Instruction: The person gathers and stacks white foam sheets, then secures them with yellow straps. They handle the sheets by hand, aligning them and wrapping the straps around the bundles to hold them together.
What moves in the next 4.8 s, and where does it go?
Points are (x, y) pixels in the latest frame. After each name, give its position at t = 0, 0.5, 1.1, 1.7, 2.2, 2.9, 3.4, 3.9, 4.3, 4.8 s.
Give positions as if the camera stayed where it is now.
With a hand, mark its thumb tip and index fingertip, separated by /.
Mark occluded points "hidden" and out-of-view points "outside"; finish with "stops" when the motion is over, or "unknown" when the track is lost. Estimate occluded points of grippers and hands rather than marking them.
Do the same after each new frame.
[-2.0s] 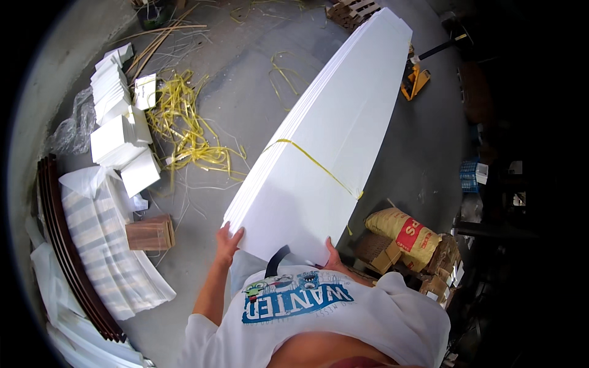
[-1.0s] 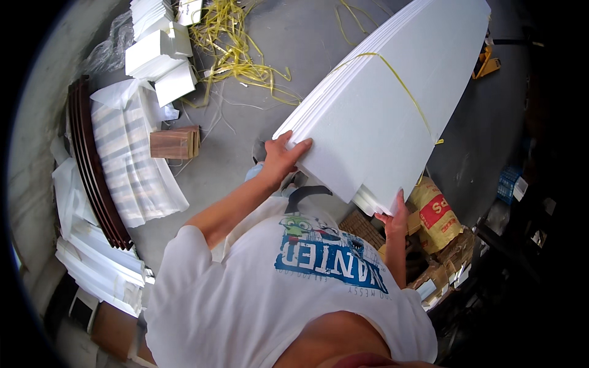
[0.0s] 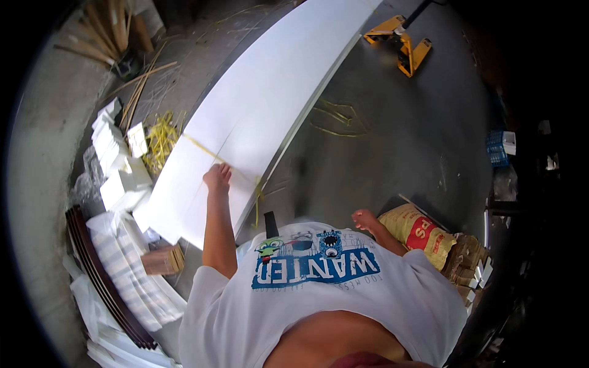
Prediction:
long strapped bundle of white foam sheets: (258, 110) (287, 73) (301, 64) (331, 33) (321, 48) (356, 15) (403, 49) (430, 61) (363, 86) (352, 63)
left hand: (217, 163)/(220, 163) (216, 170)/(213, 175) (216, 178)/(211, 182) (235, 158)/(231, 169) (308, 142)/(303, 153) (280, 93)/(271, 99) (285, 138)/(282, 144) (338, 95)/(335, 93) (366, 210)/(358, 221) (354, 191)/(349, 195)
right hand: (351, 216)/(352, 219) (364, 138)/(363, 139) (368, 35)/(369, 33) (365, 4)/(365, 5) (360, 4)/(363, 4) outside (471, 17)/(471, 21) (515, 79)/(516, 86) (444, 122)/(443, 124) (418, 119)/(417, 119)

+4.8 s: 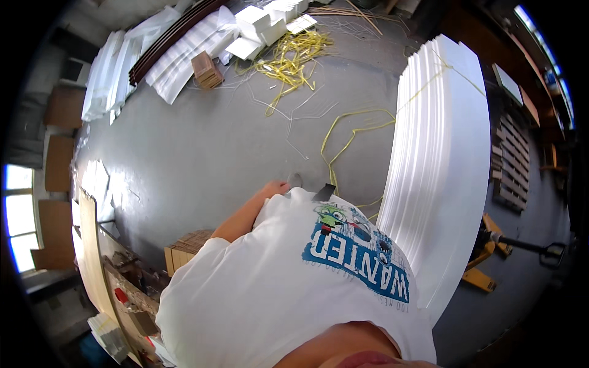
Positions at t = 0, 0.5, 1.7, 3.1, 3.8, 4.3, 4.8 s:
long strapped bundle of white foam sheets: (437, 175) (452, 149) stops
plain white foam block: hidden hidden hidden hidden (280, 15) (280, 26) (317, 31)
left hand: (290, 185)/(287, 187) (249, 148)/(248, 152) (202, 84)/(202, 91) (262, 15)/(258, 15) (267, 16)/(261, 13) (267, 16)/(261, 12) (268, 11)/(262, 7)
right hand: (399, 272)/(400, 273) (326, 134)/(327, 135) (302, 78)/(303, 83) (279, 9)/(272, 4) (373, 22)/(370, 24) (290, 26)/(291, 25) (317, 28)/(319, 30)

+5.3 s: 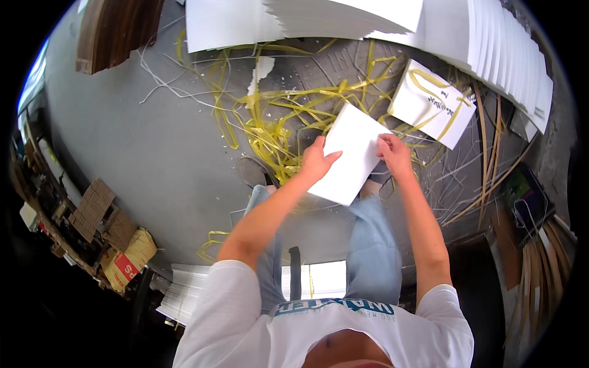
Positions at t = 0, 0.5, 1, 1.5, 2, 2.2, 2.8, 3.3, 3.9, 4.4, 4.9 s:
plain white foam block: (350, 154) (186, 16) (238, 4) (238, 4) (238, 4) (238, 4) (238, 4) (238, 4) (238, 4) hidden hidden
white foam block with handwriting: (433, 103) (433, 103) (433, 103) (433, 103) (433, 103) (431, 109) (438, 112) (402, 130) outside outside (222, 7)
tall stack of white foam sheets: (354, 14) (354, 14) (354, 14) (354, 14) (354, 14) (354, 14) (354, 14) (354, 14) (354, 14) outside outside
short stack of white foam sheets: (230, 23) (230, 23) (230, 23) (230, 23) (230, 23) (230, 23) (230, 23) (230, 23) (230, 23) (225, 36) (235, 42)
left hand: (340, 157)/(325, 139) (175, 17)/(181, 15) (248, 63)/(239, 58) (218, 249)/(219, 242) (273, 80)/(269, 54) (298, 105)/(307, 76) (408, 90)/(421, 65) (379, 133)/(390, 116) (157, 20)/(163, 16) outside/(210, 8) (201, 0)/(229, 2)
right hand: (379, 140)/(380, 139) (382, 62)/(378, 64) (268, 68)/(247, 61) (249, 30)/(236, 21) (350, 81)/(343, 73) (441, 98)/(439, 83) (417, 133)/(425, 135) (441, 142)/(444, 136) (410, 79)/(408, 76) outside outside

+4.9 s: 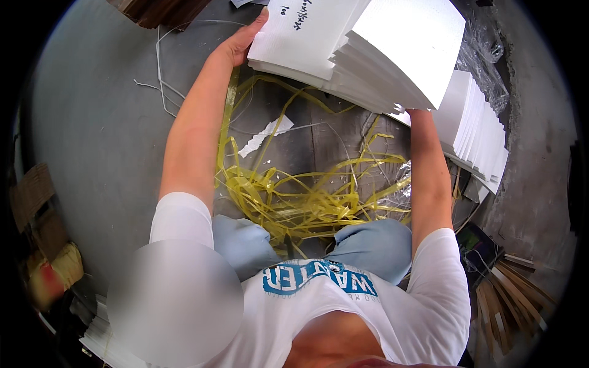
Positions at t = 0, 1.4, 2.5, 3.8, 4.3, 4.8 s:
white foam block with handwriting: (296, 32) (298, 18) stops
yellow plastic strap: (228, 110) (170, 131) (187, 114) (178, 183) (180, 147) (175, 120)
short stack of white foam sheets: (287, 72) (285, 57) stops
left hand: (270, 14)/(281, 31) (152, 187)/(151, 188) (186, 254)/(172, 252) (163, 166)/(144, 161) (173, 264)/(162, 261) (207, 113)/(216, 115)
right hand: (422, 74)/(410, 71) (290, 64)/(270, 55) (220, 86)/(217, 80) (200, 187)/(205, 185) (203, 138)/(207, 151) (212, 107)/(217, 92)

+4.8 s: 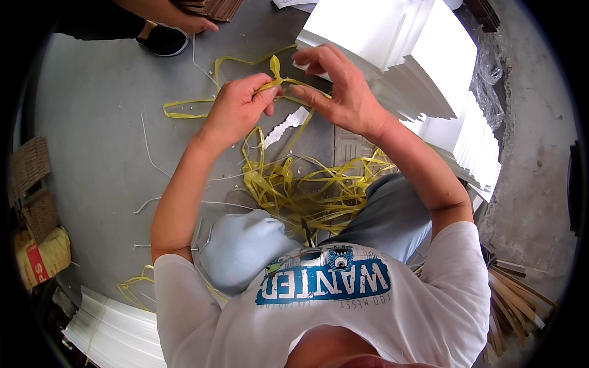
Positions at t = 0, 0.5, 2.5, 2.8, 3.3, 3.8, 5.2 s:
yellow plastic strap: (276, 81) (275, 81) (191, 7) stops
plain white foam block: hidden hidden (432, 106) (420, 96) (414, 101) (438, 104) hidden
tall stack of white foam sheets: (428, 69) (428, 69) (428, 69) (434, 63) (424, 59) (422, 60) (403, 68)
left hand: (273, 91)/(277, 96) (277, 79)/(278, 70) outside (446, 61)/(451, 37) (432, 58)/(435, 35) (430, 60)/(438, 40) outside/(291, 9)
right hand: (292, 83)/(294, 73) (287, 76)/(285, 76) (422, 185)/(429, 175) (411, 118)/(418, 114) (409, 118)/(417, 115) (425, 112)/(426, 109) (438, 81)/(414, 75)

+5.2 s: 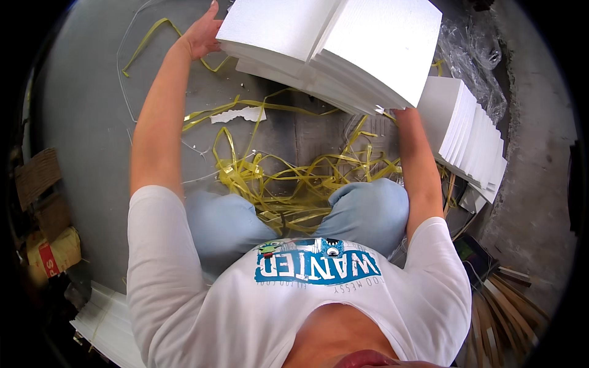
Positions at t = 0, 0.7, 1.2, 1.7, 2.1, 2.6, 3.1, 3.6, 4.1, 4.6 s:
batch of white foam sheets: (446, 120) (446, 120) (444, 115) (507, 46) outside outside outside outside hidden hidden
batch of white foam sheets: (479, 147) (479, 147) (479, 147) (479, 147) (479, 147) (479, 147) (476, 143) (465, 135) (523, 113) (525, 132)
tall stack of white foam sheets: (368, 55) (362, 40) (381, 43) stops
short stack of white foam sheets: (271, 60) (303, 21) (336, 8) (336, 8) (336, 8) hidden hidden hidden hidden hidden
left hand: (223, 4)/(238, 17) (259, 7)/(253, 2) (446, 146)/(438, 120) (490, 27)/outside (152, 29)/(177, 8) outside/(224, 1) outside (456, 147)/(444, 126) unknown
right hand: (412, 64)/(387, 61) (427, 47)/(424, 42) (456, 144)/(459, 146) (494, 147)/(529, 122) (222, 77)/(189, 33) (450, 48)/(464, 45) (488, 137)/(499, 146) (475, 166)/(478, 162) (515, 136)/(508, 107) (519, 134)/(517, 109)

